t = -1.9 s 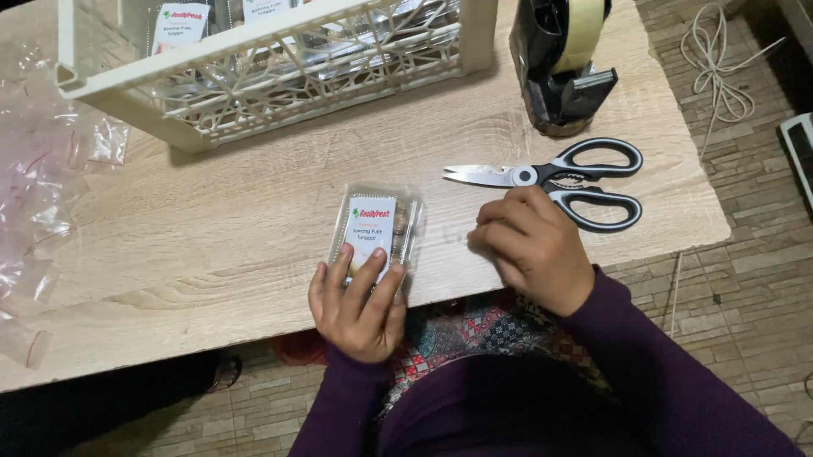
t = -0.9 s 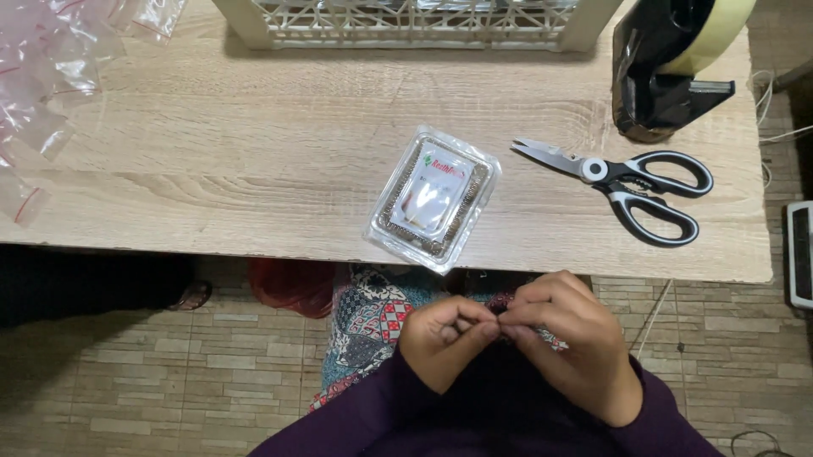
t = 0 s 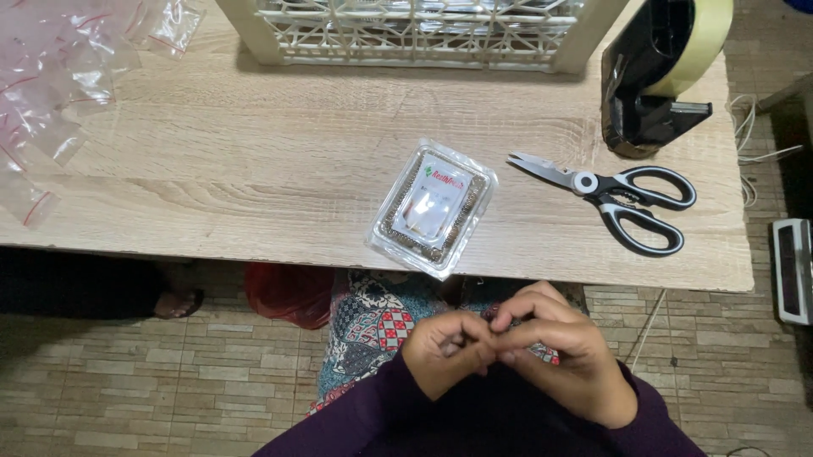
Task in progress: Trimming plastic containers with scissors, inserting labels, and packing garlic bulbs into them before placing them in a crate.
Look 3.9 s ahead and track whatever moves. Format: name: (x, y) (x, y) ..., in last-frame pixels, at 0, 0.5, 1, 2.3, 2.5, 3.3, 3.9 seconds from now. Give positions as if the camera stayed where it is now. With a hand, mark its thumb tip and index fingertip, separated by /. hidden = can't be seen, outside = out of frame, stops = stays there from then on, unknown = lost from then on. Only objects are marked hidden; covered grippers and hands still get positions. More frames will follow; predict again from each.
left hand: (495, 349)/(493, 347) (493, 351)/(488, 353) (488, 339)/(493, 330) (271, 314)/(281, 326) (297, 309)/(277, 343) (376, 314)/(323, 322) (457, 339)/(438, 318)
right hand: (500, 354)/(493, 350) (493, 349)/(485, 343) (486, 339)/(499, 339) (481, 245)/(470, 237) (477, 260)/(462, 249) (455, 274)/(453, 266) (435, 345)/(433, 354)

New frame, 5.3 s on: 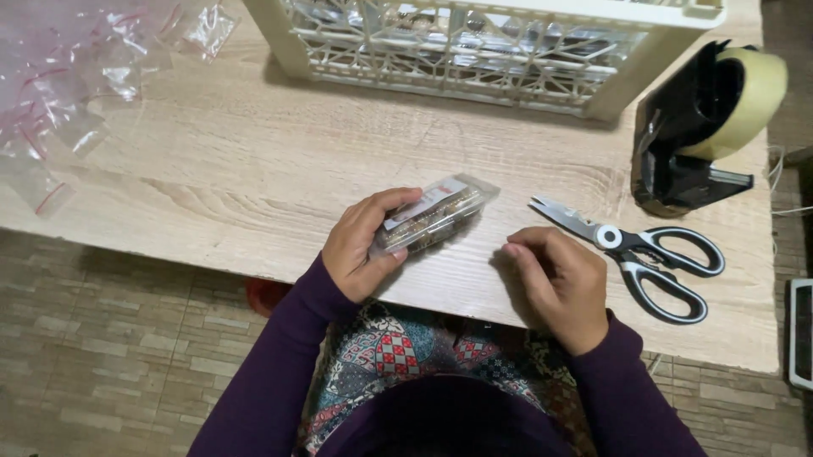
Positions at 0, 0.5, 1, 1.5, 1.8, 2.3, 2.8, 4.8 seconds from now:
clear plastic garlic container with label: (431, 217) (443, 226) (446, 227) (444, 224) (442, 221) (443, 220) (437, 208) (456, 230)
left hand: (405, 251)/(419, 197) (435, 274)/(438, 209) (441, 279)/(450, 209) (440, 275)/(441, 206) (441, 275)/(440, 205) (442, 275)/(438, 209) (438, 273)/(431, 211) (471, 183)/(434, 148)
right hand: (510, 244)/(510, 244) (485, 264)/(480, 230) (482, 259)/(489, 239) (478, 255)/(486, 245) (467, 260)/(488, 242) (468, 258)/(488, 243) (561, 291)/(573, 273) (783, 203)/(785, 196)

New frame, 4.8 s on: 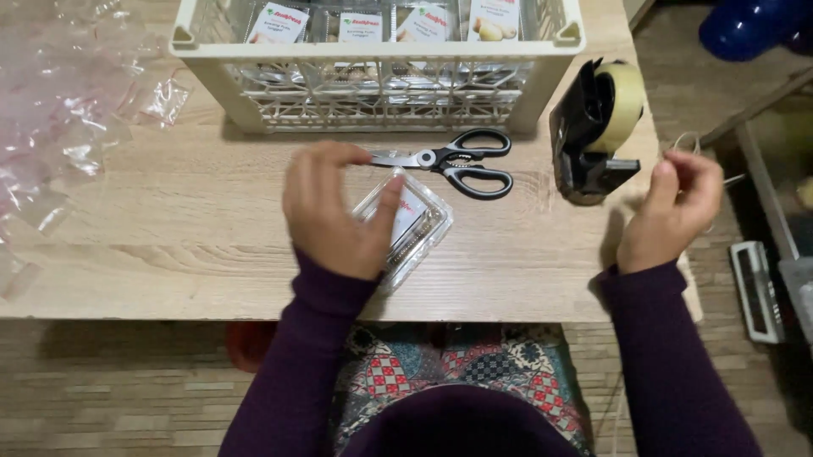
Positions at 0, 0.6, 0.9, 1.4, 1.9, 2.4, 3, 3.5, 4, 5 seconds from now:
clear plastic garlic container with label: (400, 228) (377, 252) (387, 245) (394, 198) (318, 175) (310, 179) (316, 179) stops
black and white scissors: (433, 159) (422, 165) (401, 192) (420, 150) (397, 171) (384, 182) (385, 182) (379, 179) (375, 182) (381, 187)
left hand: (403, 187)/(371, 165) (361, 293)/(336, 257) (368, 269)/(335, 254) (396, 194)/(387, 185) (329, 180)/(314, 174) (311, 184)/(304, 202) (318, 185)/(300, 177) (316, 190)/(308, 211) (318, 188)/(306, 194) (316, 185)/(305, 185)
right hand: (664, 170)/(663, 164) (480, 195)/(468, 148) (452, 205)/(445, 174) (435, 218)/(434, 155) (452, 216)/(426, 192) (459, 222)/(433, 204) (460, 217)/(439, 200) (464, 222)/(438, 204) stops

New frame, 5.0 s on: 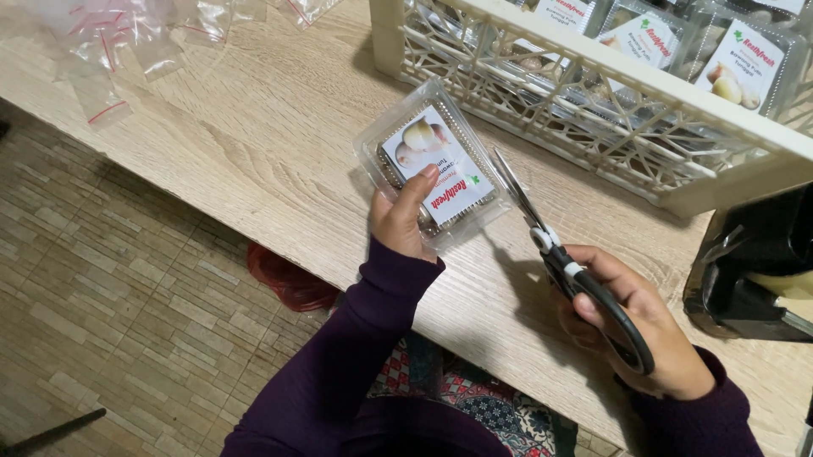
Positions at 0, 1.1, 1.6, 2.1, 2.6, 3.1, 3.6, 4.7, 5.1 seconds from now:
clear plastic garlic container with label: (431, 166) (499, 215) (510, 221) (505, 216) (507, 218) (512, 221) (508, 221) (463, 237) (464, 236)
black and white scissors: (549, 248) (568, 218) (575, 208) (573, 210) (572, 209) (575, 206) (579, 210) (574, 236) (570, 235)
left hand: (432, 173)/(415, 162) (482, 215)/(492, 182) (492, 222)/(502, 186) (475, 212)/(495, 196) (481, 216)/(501, 191) (485, 219)/(502, 189) (483, 221)/(497, 186) (446, 233)/(463, 193) (447, 235)/(464, 195)
right hand: (575, 303)/(551, 263) (584, 275)/(564, 226) (588, 263)/(575, 217) (588, 267)/(578, 220) (580, 267)/(576, 218) (584, 263)/(574, 219) (594, 269)/(584, 219) (604, 294)/(578, 236) (597, 293)/(575, 239)

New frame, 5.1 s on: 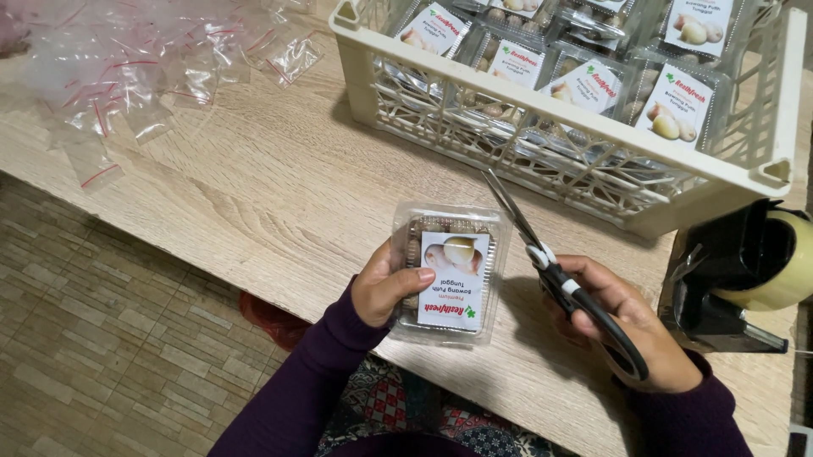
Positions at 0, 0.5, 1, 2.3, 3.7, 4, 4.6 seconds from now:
clear plastic garlic container with label: (446, 273) (432, 279) (429, 285) (433, 288) (491, 392) (513, 305) (423, 222)
black and white scissors: (545, 264) (546, 275) (551, 284) (544, 280) (541, 253) (650, 215) (537, 258)
left hand: (429, 273)/(443, 234) (414, 271)/(436, 233) (409, 277)/(432, 252) (418, 282)/(439, 253) (513, 348)/(522, 347) (386, 225)/(517, 252) (420, 240)/(411, 199)
right hand: (574, 319)/(550, 267) (575, 327)/(548, 276) (585, 335)/(552, 284) (582, 333)/(547, 281) (532, 316)/(534, 263) (592, 268)/(628, 232) (555, 316)/(529, 270)

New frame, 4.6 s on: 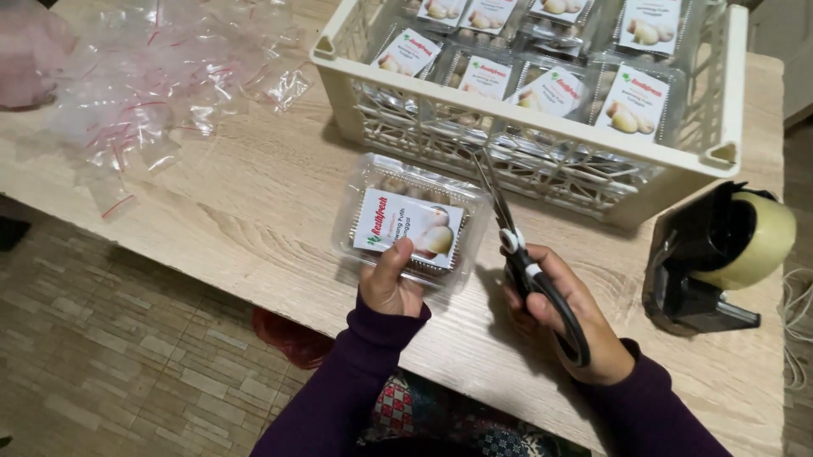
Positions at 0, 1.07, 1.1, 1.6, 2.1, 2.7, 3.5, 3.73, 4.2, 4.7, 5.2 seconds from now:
clear plastic garlic container with label: (409, 225) (411, 227) (411, 227) (405, 226) (411, 229) (407, 227) (393, 227) (396, 227) (399, 230) (408, 241) (426, 258)
black and white scissors: (513, 249) (516, 252) (516, 252) (514, 254) (517, 254) (515, 257) (507, 263) (509, 265) (506, 265) (528, 244) (521, 228)
left hand: (406, 242)/(398, 205) (415, 249)/(416, 222) (415, 250)/(414, 219) (410, 247)/(414, 218) (416, 250)/(410, 219) (406, 247)/(406, 221) (390, 247)/(386, 217) (394, 250)/(394, 237) (397, 251)/(397, 222) (407, 264)/(408, 256) (426, 263)/(422, 231)
right hand: (531, 301)/(510, 262) (526, 302)/(516, 262) (526, 301)/(516, 262) (523, 303)/(514, 267) (530, 305)/(515, 267) (529, 306)/(514, 270) (520, 310)/(508, 276) (525, 310)/(510, 274) (525, 311)/(506, 274) (521, 288)/(526, 248) (543, 267)/(543, 230)

